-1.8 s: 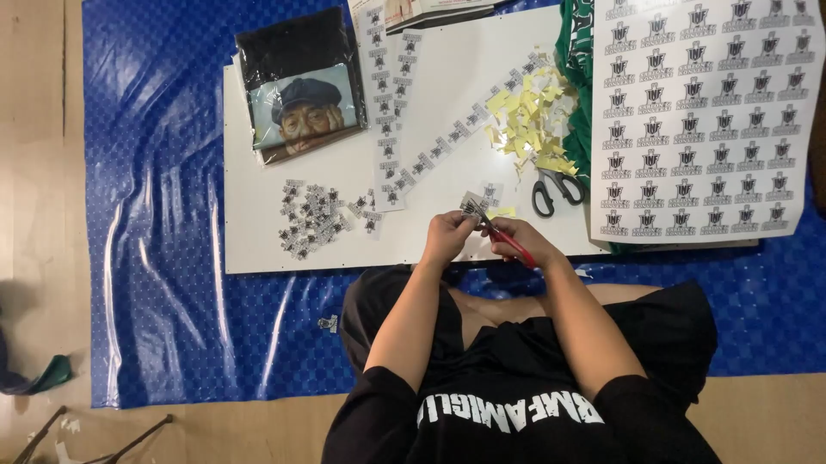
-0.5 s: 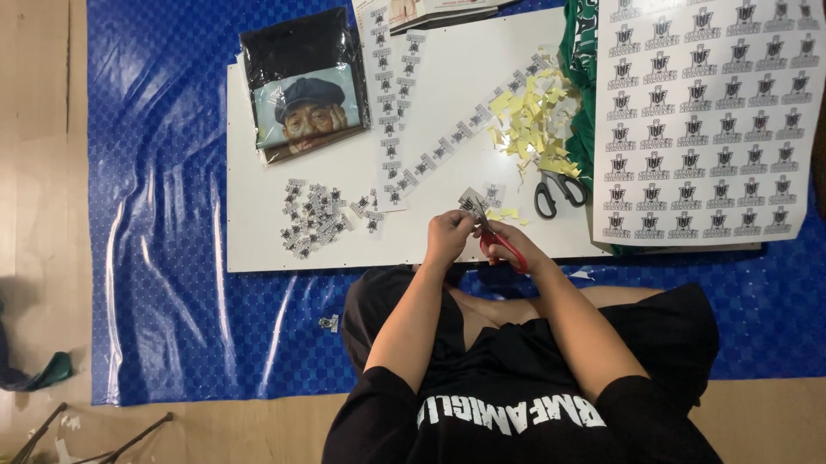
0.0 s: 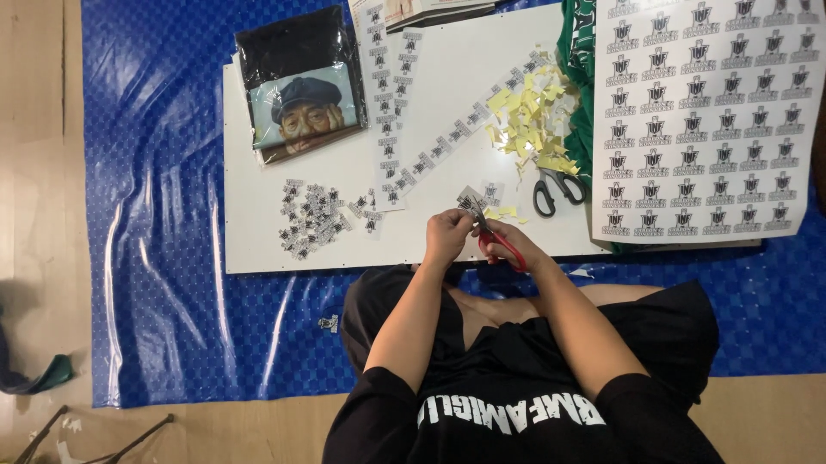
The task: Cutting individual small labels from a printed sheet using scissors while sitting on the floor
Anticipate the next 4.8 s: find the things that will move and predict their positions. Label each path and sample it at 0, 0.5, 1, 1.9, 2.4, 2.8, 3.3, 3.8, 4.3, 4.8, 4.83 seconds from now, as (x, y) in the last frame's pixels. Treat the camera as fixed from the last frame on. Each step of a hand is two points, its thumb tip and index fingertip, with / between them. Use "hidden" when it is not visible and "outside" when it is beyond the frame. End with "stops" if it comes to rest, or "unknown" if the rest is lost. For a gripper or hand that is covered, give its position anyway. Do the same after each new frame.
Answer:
left hand: (469, 221)/(473, 223) (469, 220)/(473, 224) (468, 222)/(472, 224) (473, 222)/(477, 224) (473, 222)/(476, 225) (470, 216)/(472, 220) (468, 220)/(468, 224) (476, 225)/(477, 229) (475, 222)/(474, 219) (486, 225)/(484, 223) (484, 225)/(483, 223)

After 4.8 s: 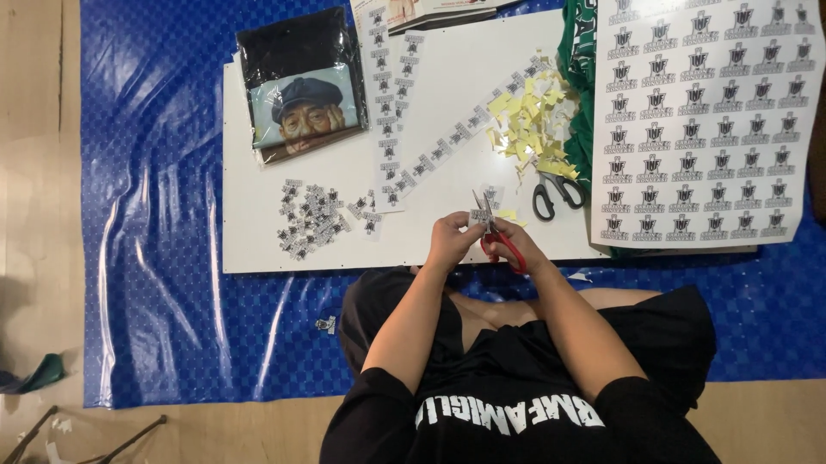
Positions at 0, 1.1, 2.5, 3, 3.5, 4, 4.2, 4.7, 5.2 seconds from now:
left hand: (485, 228)/(483, 226) (492, 231)/(488, 225) (473, 214)/(474, 214) (474, 219)/(473, 223) (471, 221)/(472, 226) (475, 219)/(474, 224) (474, 221)/(474, 224) (480, 224)/(474, 227) (470, 214)/(470, 215)

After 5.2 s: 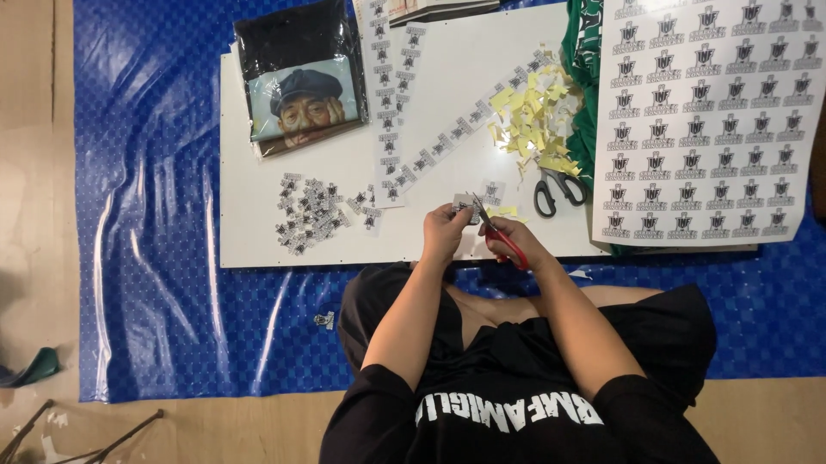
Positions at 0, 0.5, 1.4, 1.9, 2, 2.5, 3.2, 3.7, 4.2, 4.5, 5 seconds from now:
left hand: (471, 210)/(471, 210) (467, 215)/(466, 218) (468, 214)/(465, 223) (469, 214)/(465, 223) (469, 213)/(466, 224) (471, 214)/(468, 224) (470, 218)/(468, 226) (471, 220)/(468, 228) (472, 219)/(472, 223) (471, 218)/(470, 215) (474, 212)/(472, 209)

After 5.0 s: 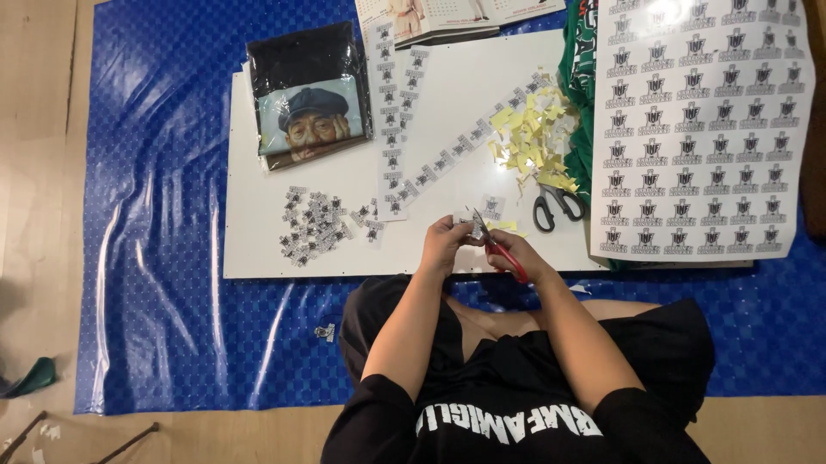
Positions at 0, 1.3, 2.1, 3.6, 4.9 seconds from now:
small printed logo label: (470, 228) (470, 225) (475, 226) (493, 235) (475, 222)
left hand: (474, 225)/(473, 223) (476, 228)/(477, 235) (483, 232)/(480, 239) (492, 236)/(487, 243) (469, 224)/(473, 219)
right hand: (481, 260)/(481, 249) (488, 256)/(476, 243) (485, 257)/(474, 240) (483, 254)/(486, 244) (487, 247)/(488, 233)

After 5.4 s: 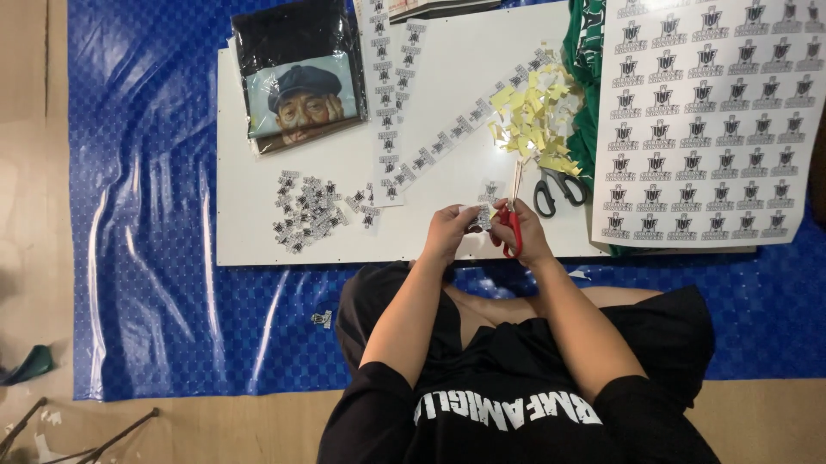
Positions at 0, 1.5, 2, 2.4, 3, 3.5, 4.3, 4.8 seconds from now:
red-handled scissors: (511, 217) (487, 230) (489, 229) (489, 230) (488, 229) (488, 229) (495, 226) (496, 227)
small printed logo label: (481, 217) (462, 206) (464, 206) (464, 207) (464, 206) (464, 206) (473, 209) (478, 213)
left hand: (478, 210)/(479, 213) (470, 206)/(464, 201) (469, 209)/(464, 205) (472, 206)/(466, 202) (473, 204)/(467, 202) (472, 205)/(466, 203) (482, 210)/(477, 208) (488, 210)/(480, 215)
right hand: (490, 226)/(495, 208) (472, 243)/(474, 227) (473, 241)/(475, 228) (473, 239)/(476, 229) (473, 237)/(476, 229) (473, 236)/(477, 229) (478, 234)/(480, 226) (480, 233)/(479, 225)

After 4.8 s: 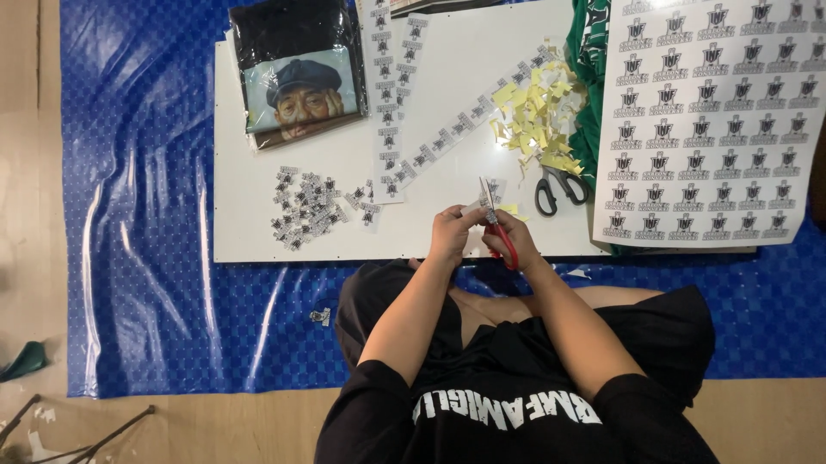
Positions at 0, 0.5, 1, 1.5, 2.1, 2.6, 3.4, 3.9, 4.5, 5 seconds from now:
small printed logo label: (480, 213) (480, 213) (481, 214) (479, 215) (469, 207) stops
left hand: (490, 210)/(482, 214) (484, 212)/(476, 218) (492, 215)/(481, 221) (485, 218)/(474, 221) (475, 211)/(471, 210) (480, 213)/(472, 216) stops

